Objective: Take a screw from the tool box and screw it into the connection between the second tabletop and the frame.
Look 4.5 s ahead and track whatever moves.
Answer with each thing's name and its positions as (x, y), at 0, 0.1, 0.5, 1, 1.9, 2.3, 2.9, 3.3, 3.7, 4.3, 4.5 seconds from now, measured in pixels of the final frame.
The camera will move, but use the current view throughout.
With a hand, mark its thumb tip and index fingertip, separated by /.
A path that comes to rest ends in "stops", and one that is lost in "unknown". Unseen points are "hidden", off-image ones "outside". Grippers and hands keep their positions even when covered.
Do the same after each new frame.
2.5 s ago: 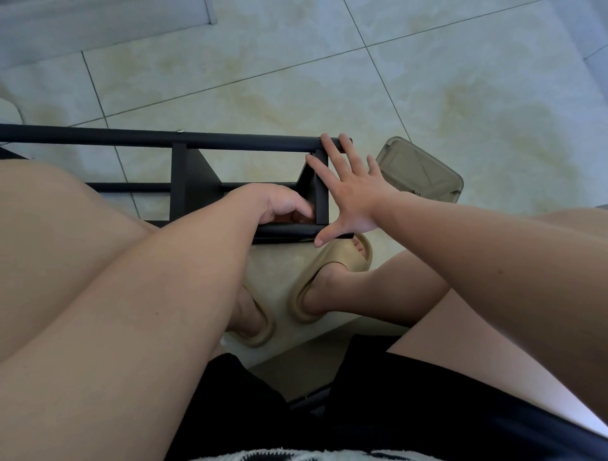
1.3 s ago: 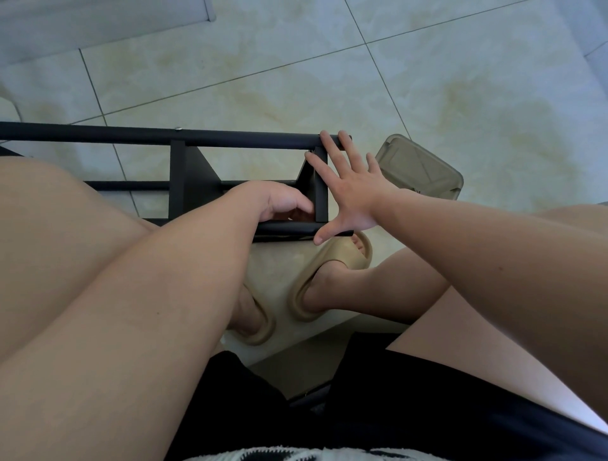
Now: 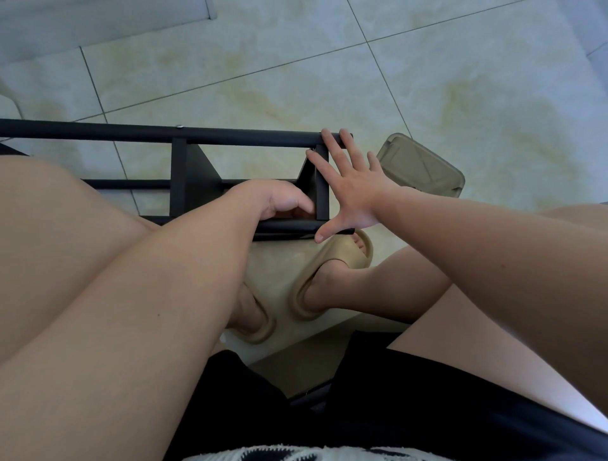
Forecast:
black three-tier shelf frame: (193, 181) (193, 181) (193, 184) (196, 190) (186, 113) (196, 136) (199, 145) stops
left hand: (311, 219)/(315, 223) (308, 219)/(318, 222) (285, 210)/(272, 221) (256, 228)/(238, 215) (219, 35)/(203, 41) (214, 34)/(202, 38) (232, 65)/(223, 49) (349, 101)/(348, 71) (376, 179)/(390, 164) (373, 185)/(375, 185) (375, 184)/(375, 185)
right hand: (311, 241)/(312, 150) (312, 241)/(312, 150) (312, 237)/(311, 145) (306, 251)/(310, 186) (280, 67)/outside (268, 70)/(256, 11) (300, 87)/(298, 39) (387, 153)/(384, 109) (420, 199)/(401, 187) (422, 189)/(417, 186) (423, 189)/(415, 186)

